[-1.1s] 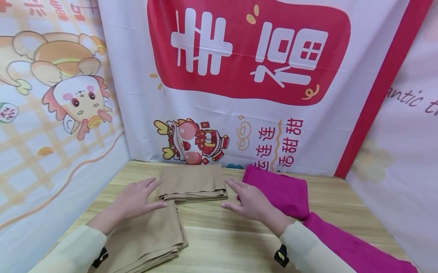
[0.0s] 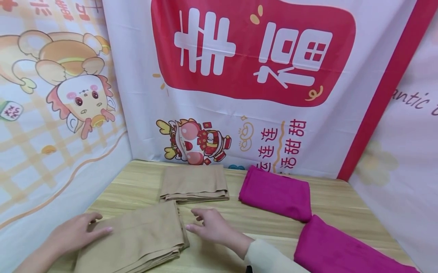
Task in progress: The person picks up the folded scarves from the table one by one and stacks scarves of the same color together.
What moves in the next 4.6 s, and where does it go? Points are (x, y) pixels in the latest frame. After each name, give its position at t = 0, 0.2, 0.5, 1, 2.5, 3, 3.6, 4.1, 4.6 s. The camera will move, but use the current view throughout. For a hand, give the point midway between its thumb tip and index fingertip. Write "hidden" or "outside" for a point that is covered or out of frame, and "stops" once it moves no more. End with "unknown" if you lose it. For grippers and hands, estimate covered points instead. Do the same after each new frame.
right hand: (185, 217) (183, 219) (177, 224) (174, 224) (166, 224) (166, 221) stops

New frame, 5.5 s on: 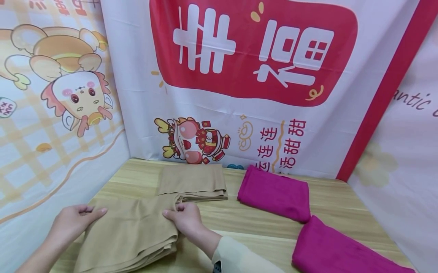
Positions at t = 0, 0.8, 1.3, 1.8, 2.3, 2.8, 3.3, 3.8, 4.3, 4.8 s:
folded tan scarf: (129, 232) (142, 224) (154, 221) (164, 218) (172, 216) (180, 218) (187, 222) (190, 227) (189, 229) (189, 231)
left hand: (98, 208) (115, 198) (125, 195) (136, 193) (144, 192) (150, 193) (158, 196) (160, 201) (160, 204) (157, 206)
right hand: (163, 214) (174, 204) (183, 202) (192, 202) (200, 202) (207, 204) (212, 208) (220, 215) (218, 221) (217, 224)

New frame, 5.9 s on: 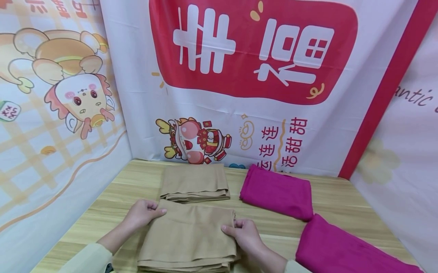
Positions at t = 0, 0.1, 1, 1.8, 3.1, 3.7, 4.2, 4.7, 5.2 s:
left hand: (156, 212) (156, 212) (156, 215) (158, 216) (154, 210) (152, 194) (156, 181) (160, 176) (162, 179)
right hand: (219, 227) (219, 228) (220, 232) (222, 233) (230, 228) (235, 204) (231, 184) (225, 174) (224, 175)

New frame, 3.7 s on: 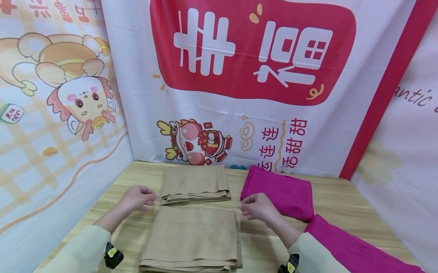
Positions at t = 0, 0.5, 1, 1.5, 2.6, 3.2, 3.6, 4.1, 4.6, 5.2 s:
left hand: (154, 194) (157, 182) (161, 177) (163, 180) (166, 184) (165, 182) (166, 183) (169, 182) stops
right hand: (236, 205) (231, 184) (225, 175) (225, 176) (223, 183) (220, 184) (220, 185) (220, 184) (220, 183) (218, 180)

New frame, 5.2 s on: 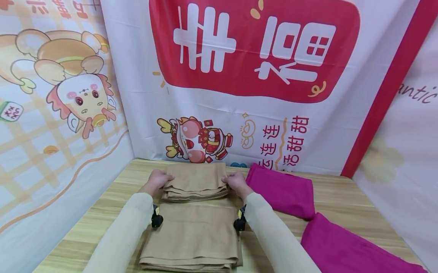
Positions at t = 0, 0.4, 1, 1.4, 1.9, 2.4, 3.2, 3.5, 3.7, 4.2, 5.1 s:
left hand: (169, 179) (170, 176) (173, 173) (174, 171) (174, 169) (175, 167) (173, 166) (172, 167) (171, 166) (171, 165) (171, 171)
right hand: (219, 178) (219, 175) (220, 173) (217, 170) (215, 168) (215, 168) (215, 168) (215, 168) (214, 168) (215, 168) (216, 174)

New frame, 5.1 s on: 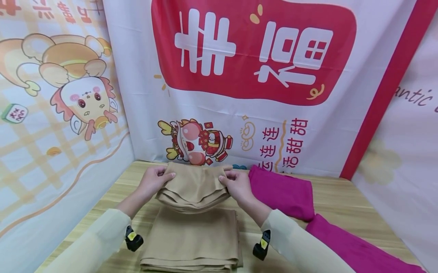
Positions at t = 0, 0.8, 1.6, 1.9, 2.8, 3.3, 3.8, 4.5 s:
folded tan scarf: (194, 187) (195, 192) (195, 198) (194, 201) (192, 212) (192, 218) (192, 222) (193, 227)
left hand: (171, 172) (171, 175) (169, 180) (168, 183) (164, 193) (164, 199) (163, 203) (162, 209)
right hand: (216, 175) (219, 180) (219, 187) (219, 190) (217, 201) (218, 207) (218, 213) (220, 218)

